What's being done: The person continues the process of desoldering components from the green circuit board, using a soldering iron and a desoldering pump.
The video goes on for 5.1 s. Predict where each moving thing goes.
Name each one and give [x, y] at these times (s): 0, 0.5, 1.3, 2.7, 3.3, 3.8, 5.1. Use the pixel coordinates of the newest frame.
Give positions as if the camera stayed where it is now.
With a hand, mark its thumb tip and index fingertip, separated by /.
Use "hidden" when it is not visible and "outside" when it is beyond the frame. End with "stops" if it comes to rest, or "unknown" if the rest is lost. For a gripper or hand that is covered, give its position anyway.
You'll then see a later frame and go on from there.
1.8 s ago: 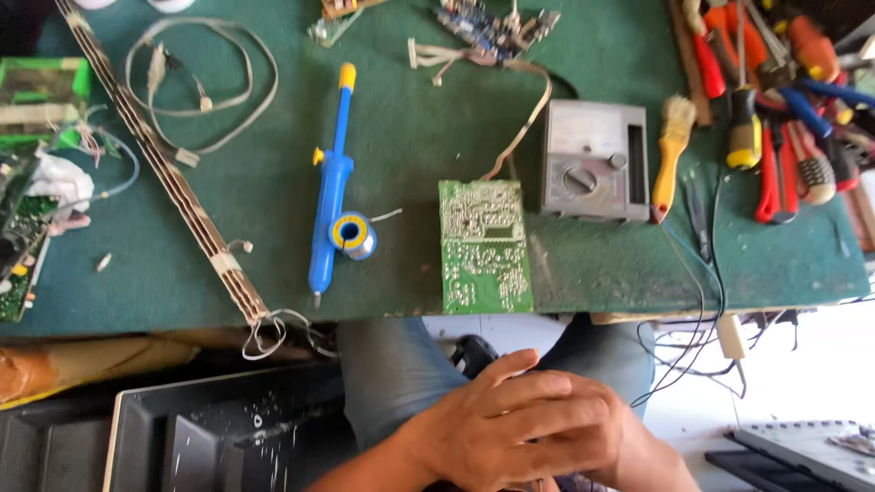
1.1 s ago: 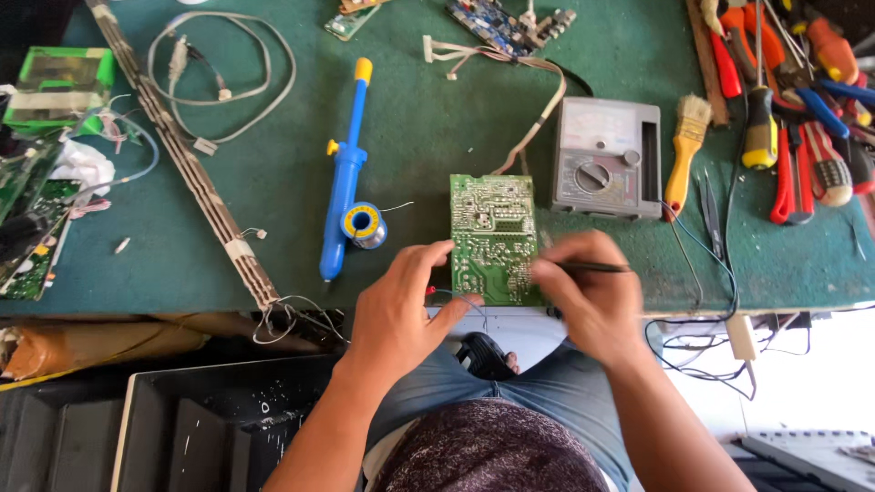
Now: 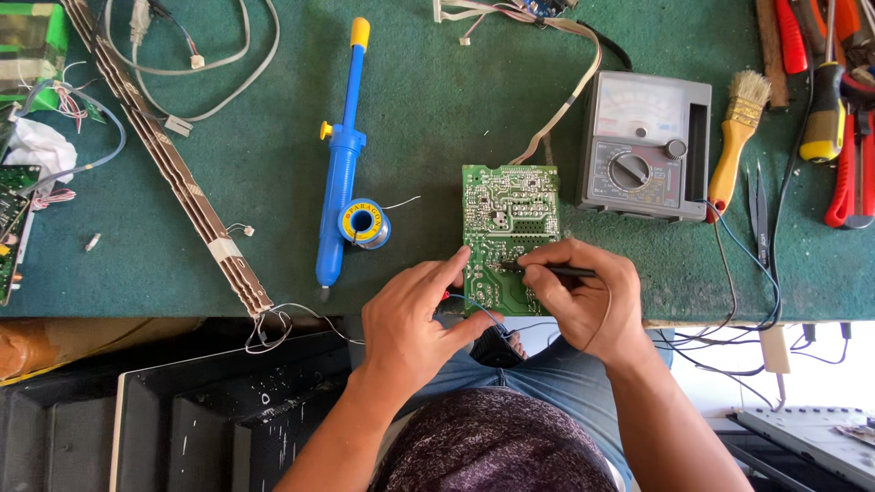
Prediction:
green circuit board: [511, 239] [513, 240] [511, 241] [510, 242] [509, 243] [515, 249] [540, 263]
black multimeter probe: [558, 269] [569, 266] [558, 272] [568, 276] [567, 269] [571, 408] hidden
red multimeter probe: [446, 294] [446, 296] [446, 295] [445, 297] [446, 298] [452, 456] hidden
left hand: [496, 318]/[467, 254] [499, 319]/[468, 255] [498, 318]/[469, 258] [497, 320]/[468, 258] [496, 319]/[467, 259] [459, 470]/[519, 405] [486, 279]/[446, 199]
right hand: [531, 267]/[526, 267] [536, 268]/[533, 268] [529, 273]/[523, 270] [538, 273]/[534, 273] [540, 268]/[532, 271] [556, 425]/[540, 406] [622, 333]/[613, 317]

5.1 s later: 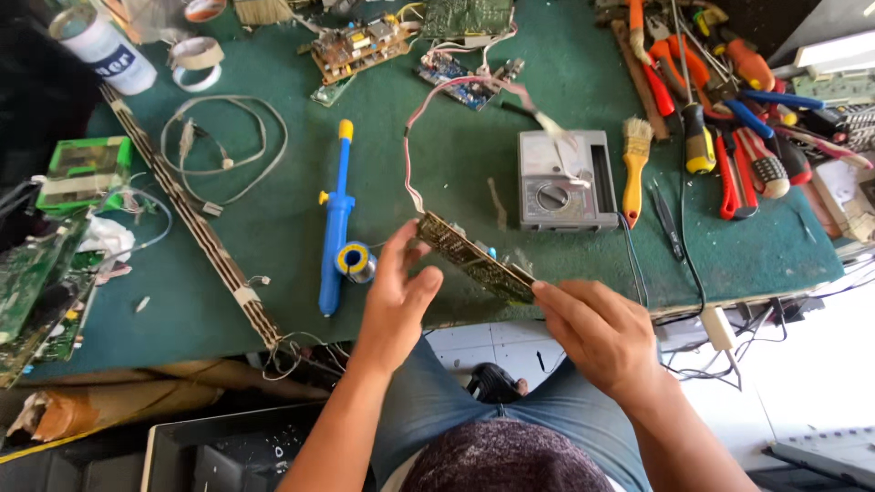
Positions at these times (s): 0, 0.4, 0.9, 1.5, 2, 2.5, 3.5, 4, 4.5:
green circuit board: [476, 258] [443, 274] [491, 277] [508, 279] [493, 281] [482, 278] [490, 285] [487, 290] [476, 292]
orange soldering iron: [636, 16] [636, 16] [636, 16] [636, 16] [636, 16] [639, 8] outside outside hidden
left hand: [441, 277]/[414, 233] [380, 273]/[390, 207] [436, 340]/[411, 252] [470, 347]/[434, 269] [452, 330]/[420, 246] [426, 297]/[421, 297] [477, 329]/[452, 261] [469, 341]/[461, 261] [430, 266]/[499, 242]
right hand: [550, 307]/[539, 294] [514, 365]/[550, 294] [544, 363]/[603, 227] [556, 342]/[605, 215] [564, 366]/[575, 238] [533, 313]/[553, 262] [613, 32]/[648, 31] outside [828, 464]/[837, 450]

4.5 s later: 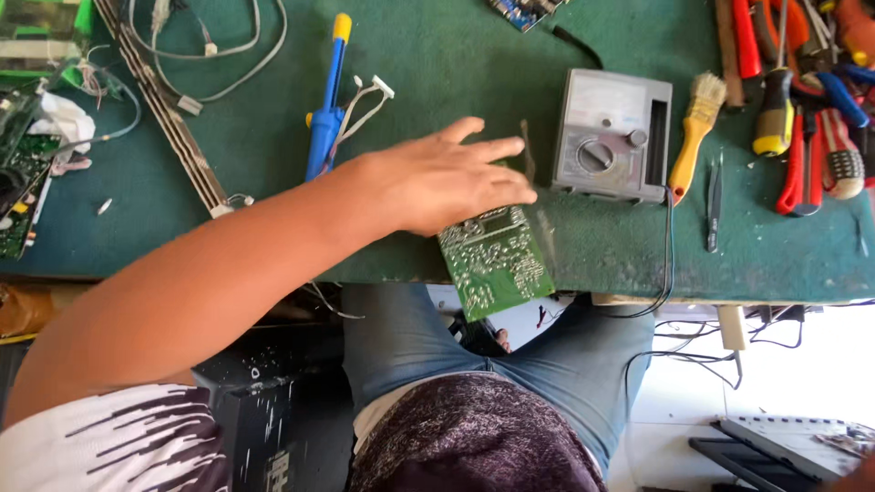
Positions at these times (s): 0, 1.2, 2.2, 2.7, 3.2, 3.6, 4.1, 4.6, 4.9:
orange soldering iron: hidden [587, 411] [573, 407] [635, 404] [544, 358] [581, 341] [591, 295] [595, 301] [546, 273]
solder wire spool: [356, 201] [356, 201] [356, 201] [267, 155] [479, 402] [422, 338] [385, 271] [401, 245] [400, 241]
left hand: [442, 213]/[527, 198] [459, 326]/[432, 242] [345, 239]/[339, 212] [266, 173]/[238, 145] [518, 416]/[506, 399] [462, 350]/[443, 339] [422, 272]/[400, 268] [438, 246]/[413, 232] [436, 244]/[411, 230]
right hand: [792, 457]/[805, 446] [643, 429]/[629, 437] [622, 438]/[607, 411] [676, 437]/[668, 405] [525, 425]/[564, 421] [578, 403]/[580, 382] [598, 366]/[609, 343] [641, 360]/[664, 355] [594, 336]/[609, 330]

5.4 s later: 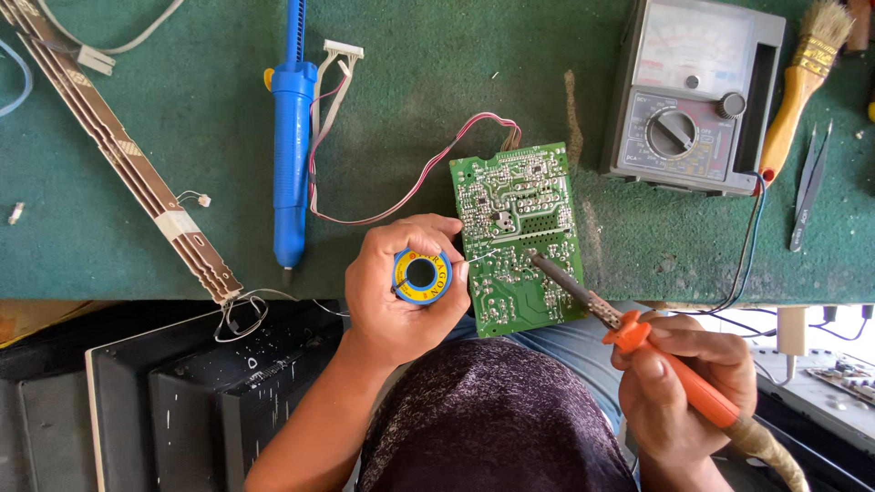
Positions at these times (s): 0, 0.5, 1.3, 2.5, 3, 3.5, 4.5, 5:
orange soldering iron: [636, 339] [636, 335] [629, 342] [612, 339] [609, 337] stops
right hand: [652, 363]/[668, 354] [654, 359]/[669, 352] [645, 366]/[659, 359] [623, 368]/[638, 356] [620, 367]/[633, 352] [612, 366]/[626, 349] stops

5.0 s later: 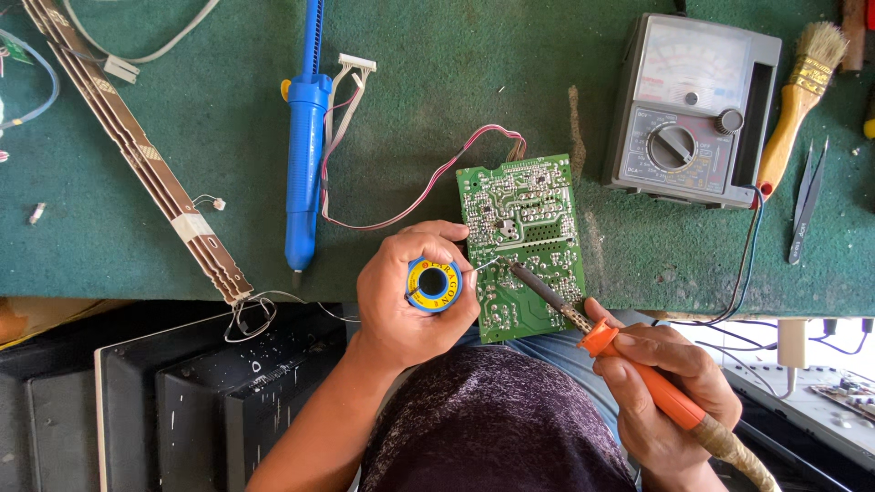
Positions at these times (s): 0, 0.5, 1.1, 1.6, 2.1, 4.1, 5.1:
orange soldering iron: [606, 343] [605, 343] [610, 339] [593, 432] [693, 452] [715, 408] [620, 332]
solder wire spool: [433, 283] [439, 284] [313, 297] [192, 96] hidden [140, 167] [140, 167]
blue and yellow desoldering pump: [308, 102] [308, 102] [308, 102] [308, 102] [211, 20] [567, 441] [251, 323]
left hand: [477, 279]/[448, 267] [479, 281]/[457, 270] [370, 272]/[306, 274] [238, 112]/[184, 62] [233, 65]/outside outside/[554, 406] [210, 442]/[314, 280]
right hand: [612, 369]/[624, 356] [611, 371]/[623, 357] [622, 369]/[632, 355] [611, 448]/[589, 442] outside/[715, 454] [794, 480]/[752, 410] [641, 356]/[652, 345]

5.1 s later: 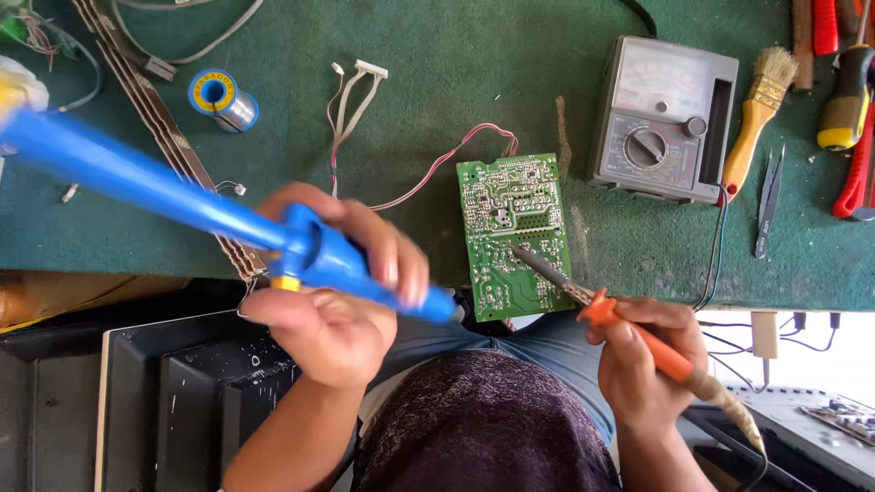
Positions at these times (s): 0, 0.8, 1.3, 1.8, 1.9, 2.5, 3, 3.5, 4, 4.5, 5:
orange soldering iron: [604, 313] [597, 309] [593, 306] [594, 306] [593, 306] [593, 305] [593, 305] [592, 303] [590, 303] [589, 303] [606, 303]
blue and yellow desoldering pump: [290, 246] [372, 180] [406, 164] [417, 164] [419, 163] [421, 156] [427, 156] [428, 156] [436, 153] [438, 160] [417, 201]
left hand: [260, 322]/[340, 221] [394, 264]/[403, 147] [438, 256]/[442, 140] [454, 252]/[456, 134] [455, 251]/[457, 135] [456, 251]/[462, 136] [460, 253]/[465, 138] [463, 253]/[466, 139] [471, 253]/[473, 140] [475, 258]/[476, 144] [473, 279]/[466, 182]
right hand: [623, 333]/[633, 325] [614, 321]/[620, 313] [607, 321]/[616, 316] [606, 319]/[613, 316] [607, 318]/[613, 317] [607, 317]/[611, 313] [606, 317]/[612, 313] [605, 316]/[611, 313] [606, 316]/[609, 313] [603, 318]/[607, 316] [618, 318]/[628, 315]

